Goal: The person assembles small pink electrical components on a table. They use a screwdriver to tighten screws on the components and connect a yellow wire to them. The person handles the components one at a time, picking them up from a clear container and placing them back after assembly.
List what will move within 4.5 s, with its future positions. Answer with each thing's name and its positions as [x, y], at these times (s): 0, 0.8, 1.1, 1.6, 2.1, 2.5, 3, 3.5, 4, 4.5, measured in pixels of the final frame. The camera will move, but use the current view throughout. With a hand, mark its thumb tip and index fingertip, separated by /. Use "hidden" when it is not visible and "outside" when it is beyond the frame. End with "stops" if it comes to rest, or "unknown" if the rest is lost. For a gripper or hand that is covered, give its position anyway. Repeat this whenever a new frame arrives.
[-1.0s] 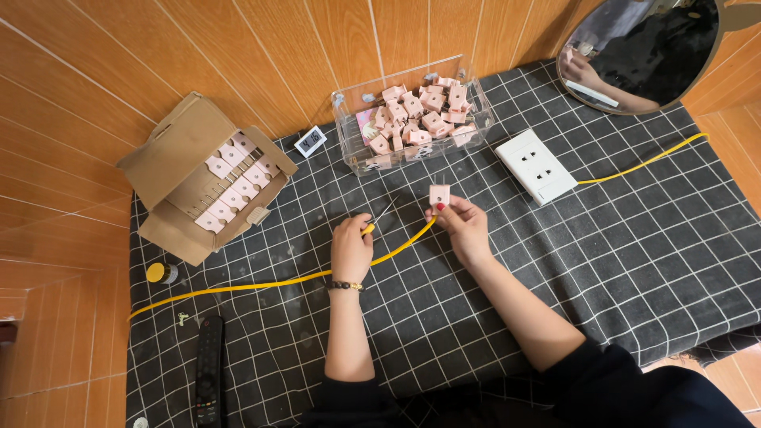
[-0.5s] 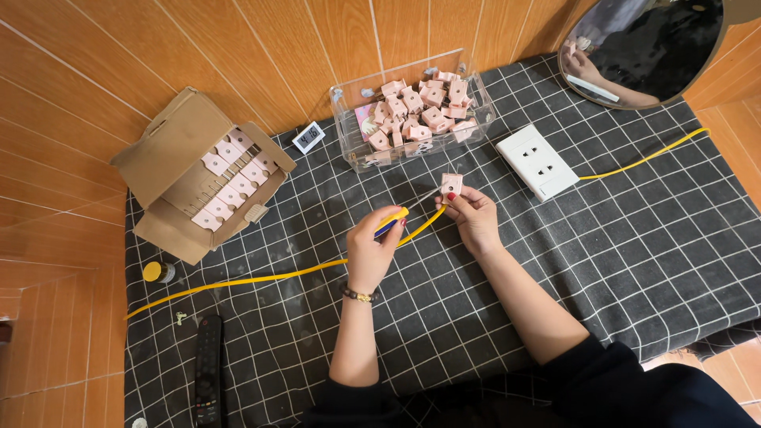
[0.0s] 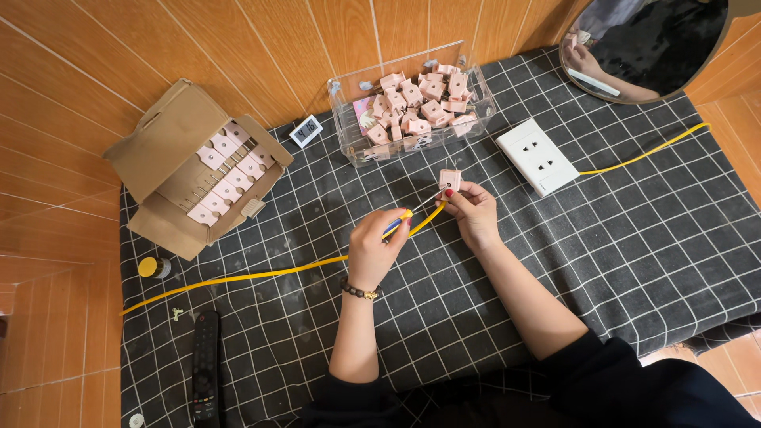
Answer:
left hand: [409, 217]/[406, 208] [401, 208]/[397, 203] [396, 210]/[395, 194] [400, 213]/[392, 191] [401, 214]/[406, 200] [402, 214]/[411, 202] [393, 210]/[385, 192] [402, 212]/[400, 193] [400, 214]/[408, 203] [398, 208]/[401, 193]

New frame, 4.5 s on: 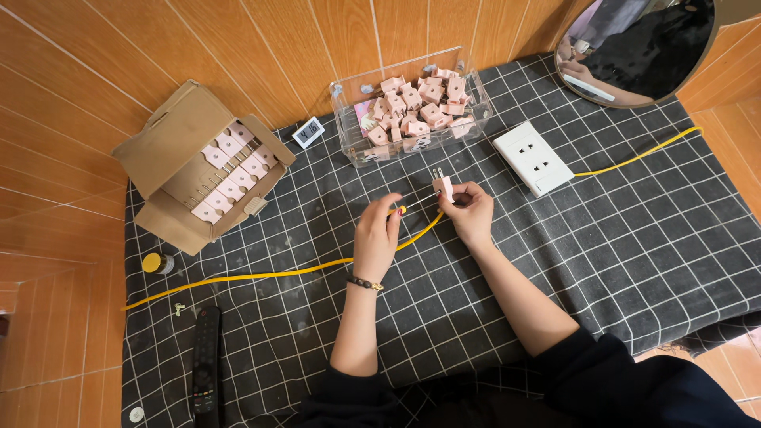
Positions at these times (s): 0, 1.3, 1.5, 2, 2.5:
yellow-handled screwdriver: [403, 210] [400, 208] [379, 207] [370, 216] [370, 216]
pink electrical plug: [442, 188] [441, 186] [440, 184] [440, 191] [444, 207]
yellow wire: [289, 272] [288, 274] [286, 272] [287, 271] [287, 257]
left hand: [397, 209]/[401, 194] [394, 215]/[403, 203] [375, 213]/[376, 202] [448, 246]/[456, 235] [436, 224]/[425, 194]
right hand: [430, 191]/[442, 187] [431, 194]/[442, 183] [431, 189]/[438, 182] [437, 177]/[433, 174] [446, 186]/[433, 199]

